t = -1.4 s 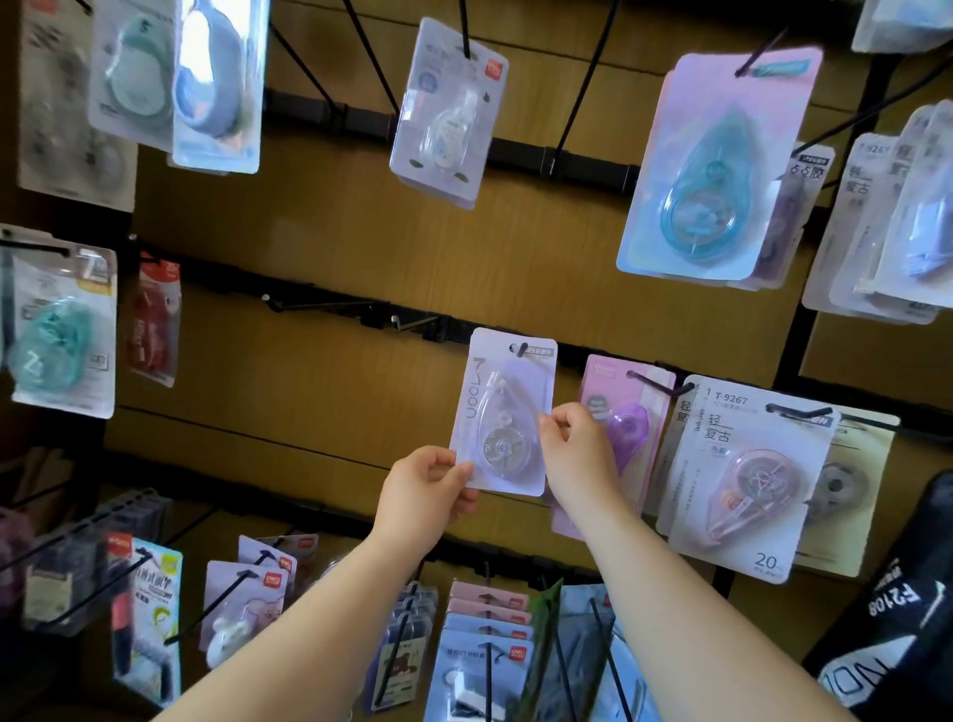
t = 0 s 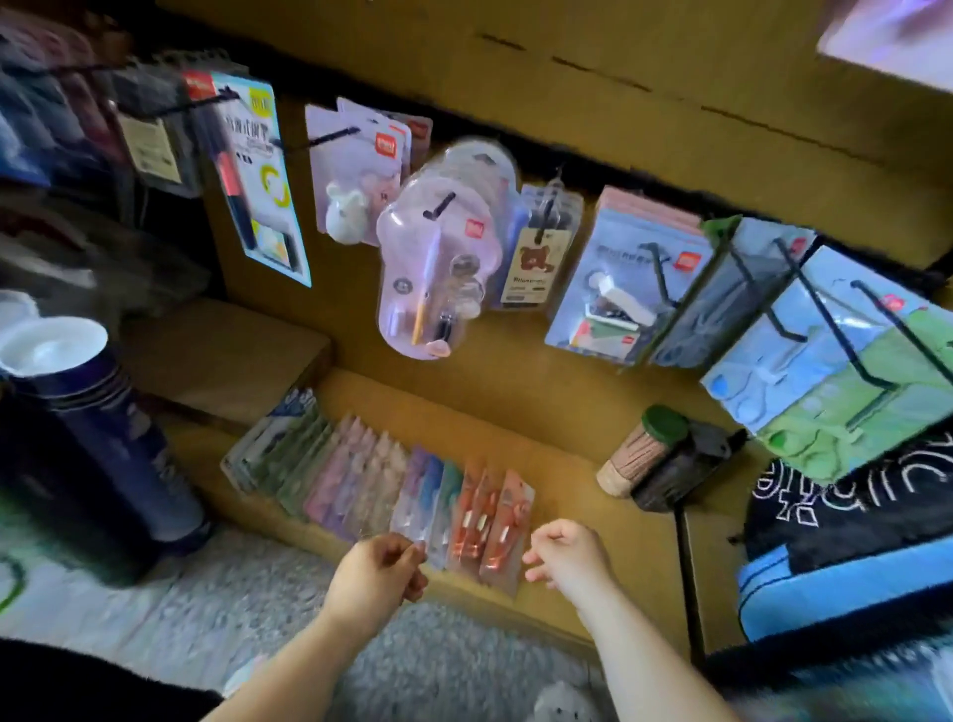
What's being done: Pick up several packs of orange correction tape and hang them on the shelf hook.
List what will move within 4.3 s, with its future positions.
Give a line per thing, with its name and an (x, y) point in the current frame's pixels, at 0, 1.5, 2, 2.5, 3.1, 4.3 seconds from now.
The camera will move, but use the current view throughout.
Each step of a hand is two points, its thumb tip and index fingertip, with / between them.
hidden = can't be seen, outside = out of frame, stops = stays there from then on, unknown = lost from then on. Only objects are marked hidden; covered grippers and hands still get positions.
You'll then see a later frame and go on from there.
orange correction tape pack: (509, 531) (487, 501) (511, 534) (509, 514) (704, 545) outside
orange correction tape pack: (484, 518) (475, 499) (496, 526) (486, 502) (599, 472) outside
orange correction tape pack marked 2: (463, 511) (460, 494) (478, 513) (463, 494) (546, 479) hidden
left hand: (417, 544)/(425, 572) (483, 529)/(462, 524) (493, 561)/(487, 542) (501, 578)/(479, 531) outside/(657, 614) unknown
right hand: (536, 537)/(529, 542) (481, 538)/(484, 523) (503, 511)/(511, 524) (500, 489)/(516, 476) (659, 454)/(715, 399) unknown

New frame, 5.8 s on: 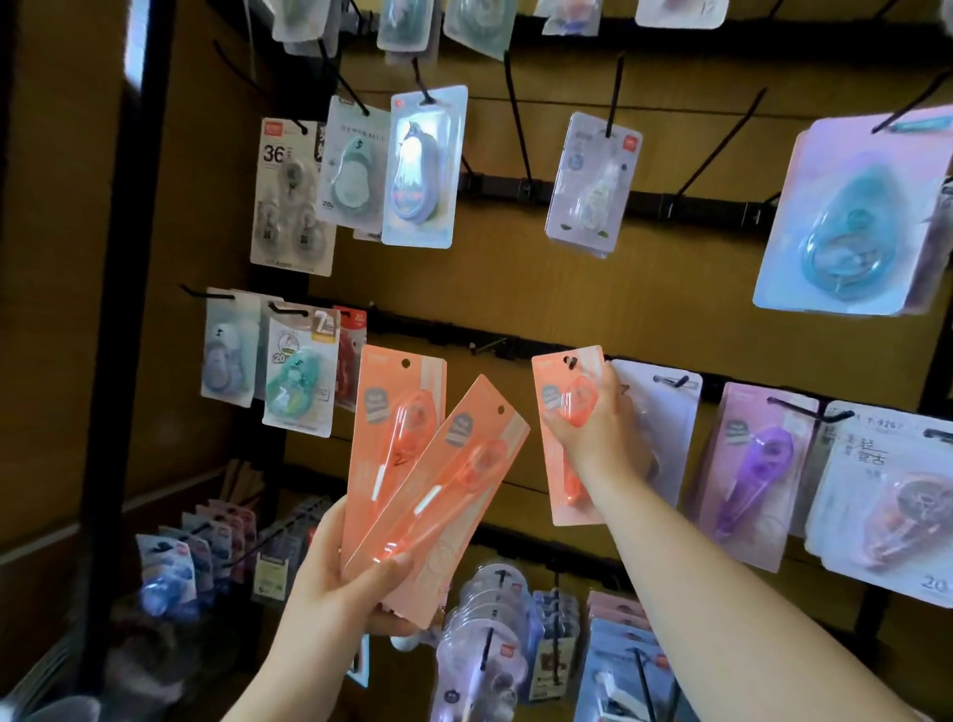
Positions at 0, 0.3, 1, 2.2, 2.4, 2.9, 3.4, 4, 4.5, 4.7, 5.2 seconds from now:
orange correction tape pack: (575, 435) (552, 430) (580, 395) hidden hidden hidden hidden hidden hidden hidden hidden
orange correction tape pack: (438, 499) (434, 483) (569, 476) (585, 442) (587, 456) (617, 422) (617, 422) hidden hidden hidden hidden
orange correction tape pack marked 2: (393, 444) (376, 430) (442, 429) (433, 472) (422, 474) (430, 474) (532, 466) (558, 461) (561, 461) (557, 467) (555, 443)
left hand: (416, 566)/(388, 482) (401, 563)/(379, 473) (499, 529)/(450, 474) (434, 526)/(425, 490) (422, 526)/(410, 490) (432, 530)/(422, 489) (536, 532)/(511, 492) (534, 525)/(514, 482) (541, 526)/(525, 486) (538, 524)/(518, 482) (532, 489)/(511, 454)
right hand: (551, 405)/(608, 358) (536, 419)/(582, 374) (531, 444)/(532, 470) (589, 428)/(588, 435) (595, 440)/(595, 457) (594, 426)/(593, 433) (558, 445)/(564, 437) (585, 443)/(593, 443) (592, 442)/(600, 445) (586, 448)/(589, 448) (585, 428)/(583, 428)

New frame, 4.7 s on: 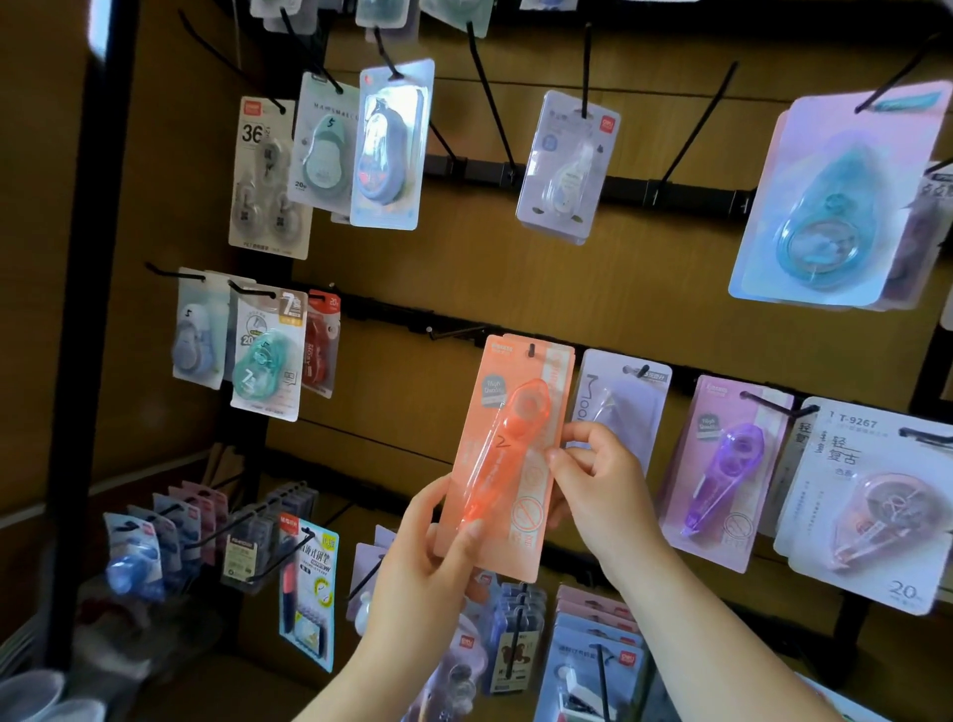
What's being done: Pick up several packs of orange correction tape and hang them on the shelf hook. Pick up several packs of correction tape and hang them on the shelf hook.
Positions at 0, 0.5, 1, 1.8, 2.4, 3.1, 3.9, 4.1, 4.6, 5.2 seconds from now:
orange correction tape pack marked 2: (505, 456) (516, 434) (515, 426) stops
left hand: (483, 513)/(467, 470) (490, 479)/(474, 443) (465, 510)/(448, 489) outside outside outside outside outside outside outside
right hand: (540, 438)/(541, 437) (548, 418)/(546, 418) (557, 458)/(552, 458) outside outside outside outside outside outside outside

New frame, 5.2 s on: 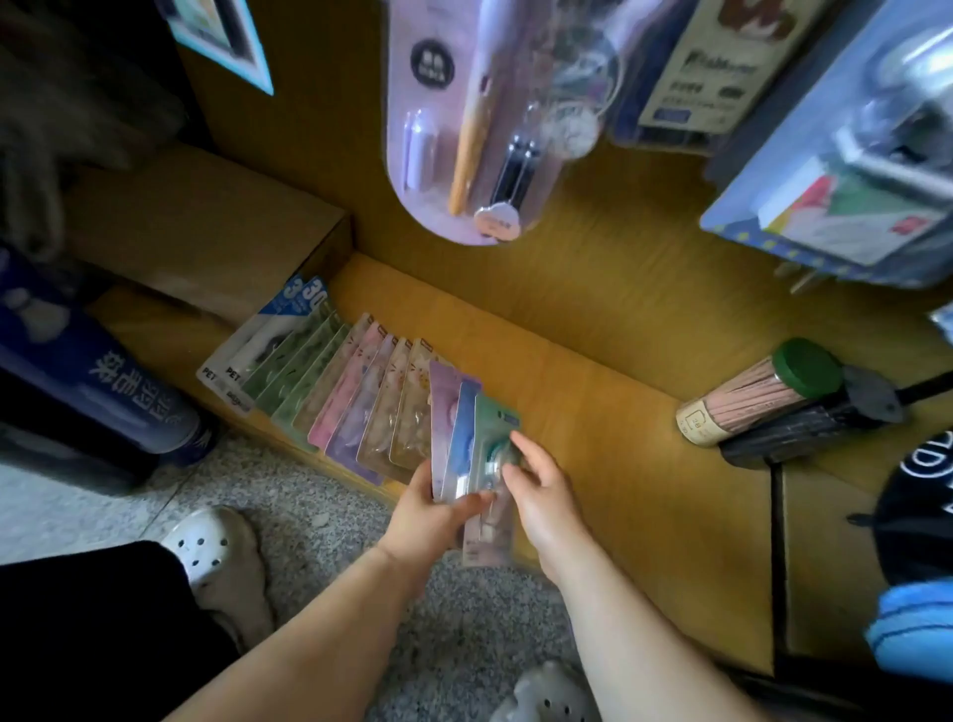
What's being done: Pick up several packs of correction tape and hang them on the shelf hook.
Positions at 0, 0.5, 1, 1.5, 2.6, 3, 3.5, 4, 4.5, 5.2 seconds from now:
green correction tape pack: (493, 476) outside hidden hidden hidden hidden hidden hidden hidden hidden
blue correction tape pack: (465, 439) outside hidden hidden hidden hidden hidden hidden hidden hidden
pink-purple correction tape pack: (444, 421) (365, 586) hidden hidden hidden hidden hidden hidden hidden hidden
left hand: (489, 493)/(475, 460) outside/(514, 672) unknown
right hand: (502, 459)/(501, 424) (575, 691)/(608, 645) unknown

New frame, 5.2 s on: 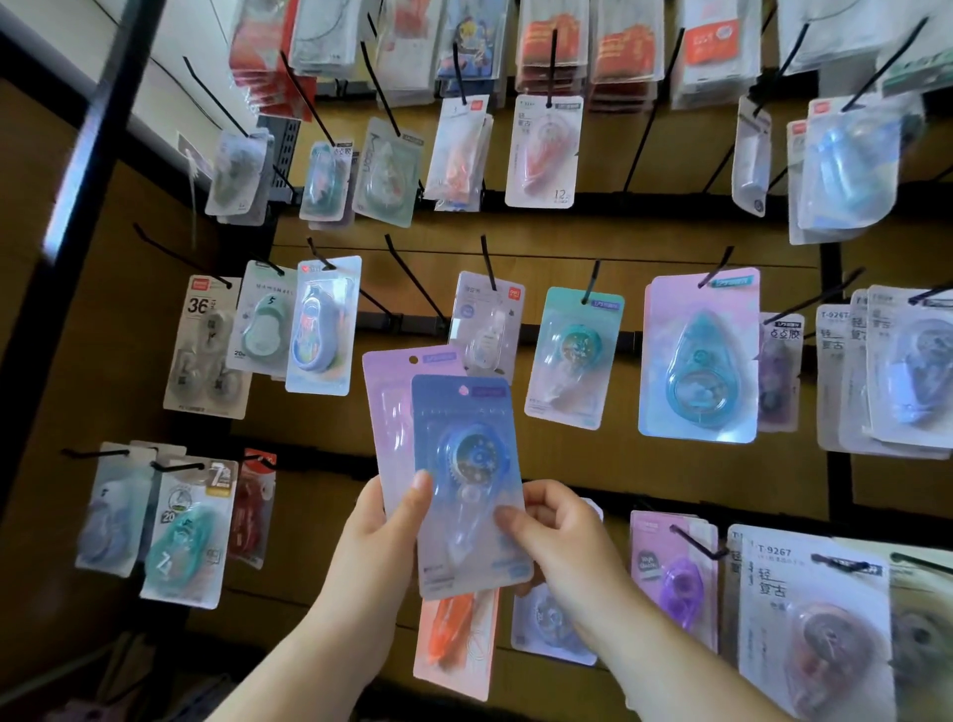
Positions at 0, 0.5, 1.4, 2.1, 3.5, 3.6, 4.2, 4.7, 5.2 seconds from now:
blue correction tape pack: (471, 485) (570, 370) (596, 338) (595, 349) (588, 351) (588, 351) hidden hidden hidden
pink-purple correction tape pack: (395, 420) (403, 437) (408, 446) (410, 449) (487, 417) (522, 390) (602, 335) (593, 336) (589, 351)
left hand: (432, 468)/(441, 457) (405, 462)/(397, 446) (407, 478)/(401, 458) (410, 480)/(403, 459) (458, 482)/(460, 487) (440, 478)/(439, 473) (489, 513)/(478, 469) (484, 522)/(468, 469) (482, 523)/(475, 484)
right hand: (493, 499)/(496, 502) (601, 394)/(604, 391) (623, 357)/(625, 353) (625, 365)/(624, 362) (527, 438)/(522, 448) (561, 418)/(554, 429) (639, 361)/(634, 361) (632, 366)/(623, 357) (632, 373)/(621, 370)

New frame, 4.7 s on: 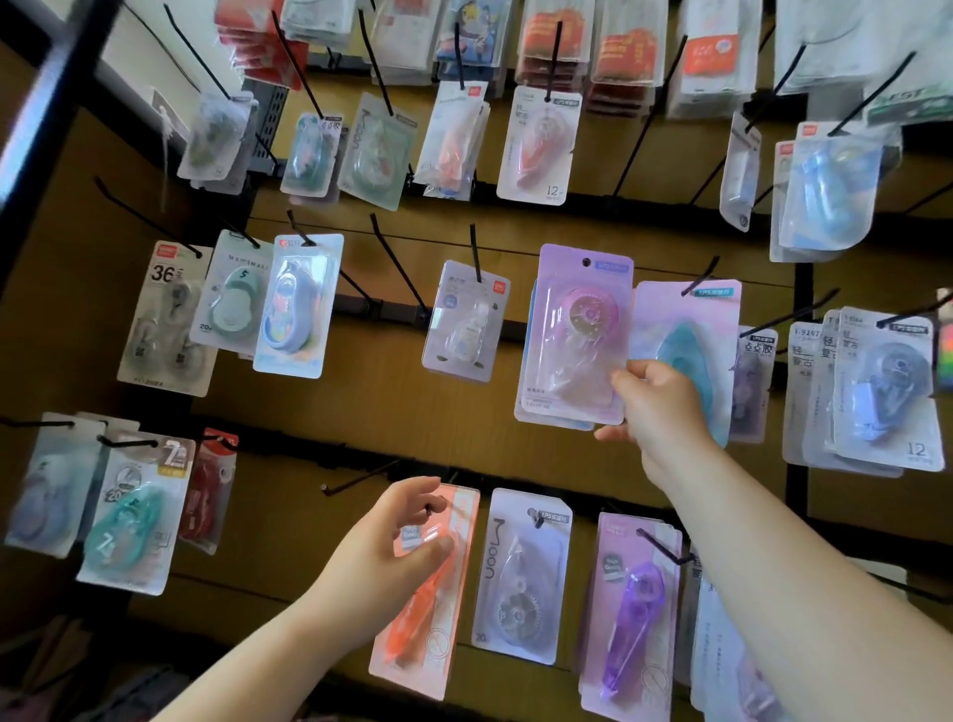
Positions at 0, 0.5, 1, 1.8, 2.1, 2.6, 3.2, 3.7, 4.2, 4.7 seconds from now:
pink-purple correction tape pack: (578, 335) (572, 350) (555, 354) (547, 439) hidden hidden hidden hidden hidden hidden
left hand: (454, 517)/(441, 461) (452, 517)/(448, 478) (453, 513)/(451, 470) outside outside outside outside outside outside outside
right hand: (613, 368)/(605, 359) (612, 375)/(601, 371) (580, 393)/(583, 401) outside outside outside outside outside outside outside

